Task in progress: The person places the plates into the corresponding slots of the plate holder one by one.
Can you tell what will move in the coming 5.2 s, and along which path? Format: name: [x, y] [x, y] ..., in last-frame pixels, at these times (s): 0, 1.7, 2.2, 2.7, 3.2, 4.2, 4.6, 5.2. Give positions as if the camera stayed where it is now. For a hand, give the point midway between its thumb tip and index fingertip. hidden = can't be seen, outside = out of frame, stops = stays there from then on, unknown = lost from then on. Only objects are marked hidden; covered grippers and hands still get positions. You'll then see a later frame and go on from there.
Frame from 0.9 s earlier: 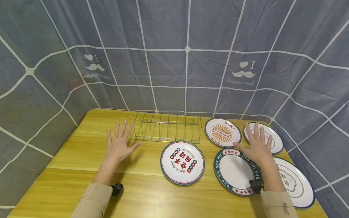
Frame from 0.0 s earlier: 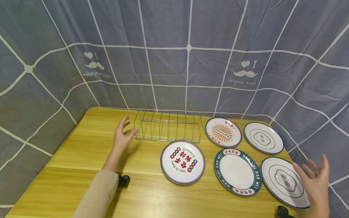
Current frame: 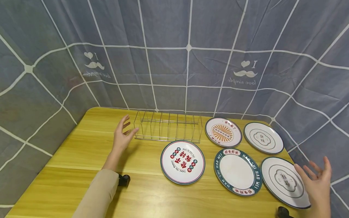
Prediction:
white plate with blue rim and flower outline: [286, 182] hidden hidden [289, 182] [298, 174] [244, 128] [213, 119] [177, 112]

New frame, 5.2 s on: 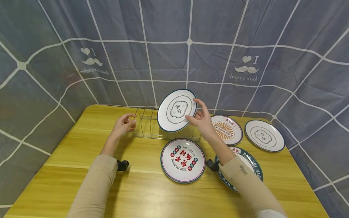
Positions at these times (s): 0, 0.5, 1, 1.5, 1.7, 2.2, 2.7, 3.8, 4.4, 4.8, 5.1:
white plate with blue rim and flower outline: [177, 110] [162, 106] [152, 106] [150, 110] [149, 113] stops
right hand: [188, 108] [168, 103] [150, 103] [142, 107] [141, 111] [140, 113] [143, 111] [236, 115] [266, 139] [265, 150] [257, 156]

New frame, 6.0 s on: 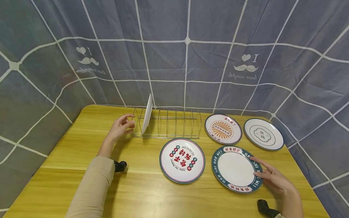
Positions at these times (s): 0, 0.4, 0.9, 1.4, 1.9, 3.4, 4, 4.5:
plate with wide teal lettered rim: [237, 170] [237, 169] [239, 165] [238, 143] [219, 123] [161, 107] [156, 113] [155, 114]
right hand: [252, 166] [256, 164] [260, 162] [259, 144] [237, 123] [162, 105] [151, 112] [150, 113]

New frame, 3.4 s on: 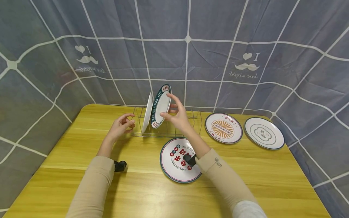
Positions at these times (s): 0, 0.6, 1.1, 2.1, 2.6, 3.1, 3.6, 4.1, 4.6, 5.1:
plate with wide teal lettered rim: [161, 106] [156, 112] stops
right hand: [162, 104] [151, 111] [150, 113] [196, 111] [206, 135] [197, 148] [196, 154] stops

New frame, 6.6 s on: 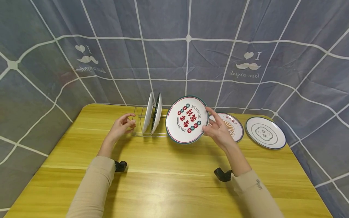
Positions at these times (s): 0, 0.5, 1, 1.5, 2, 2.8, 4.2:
white plate with red characters and colored dots: [187, 120] [177, 109] [172, 105] [167, 108] [165, 112] stops
right hand: [202, 117] [186, 107] [174, 104] [165, 106] [161, 111] [167, 108] [248, 123]

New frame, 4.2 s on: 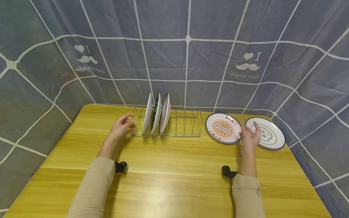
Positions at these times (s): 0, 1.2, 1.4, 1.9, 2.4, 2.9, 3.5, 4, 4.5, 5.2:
plate with orange sunburst: [224, 128] [224, 128] [224, 127] [224, 127] [224, 126] [227, 125] [234, 110] [214, 105] [194, 107] [179, 108]
right hand: [247, 124] [239, 135] [239, 135] [237, 133] [238, 130] [240, 126] [247, 114] [228, 108] [206, 109] [181, 110]

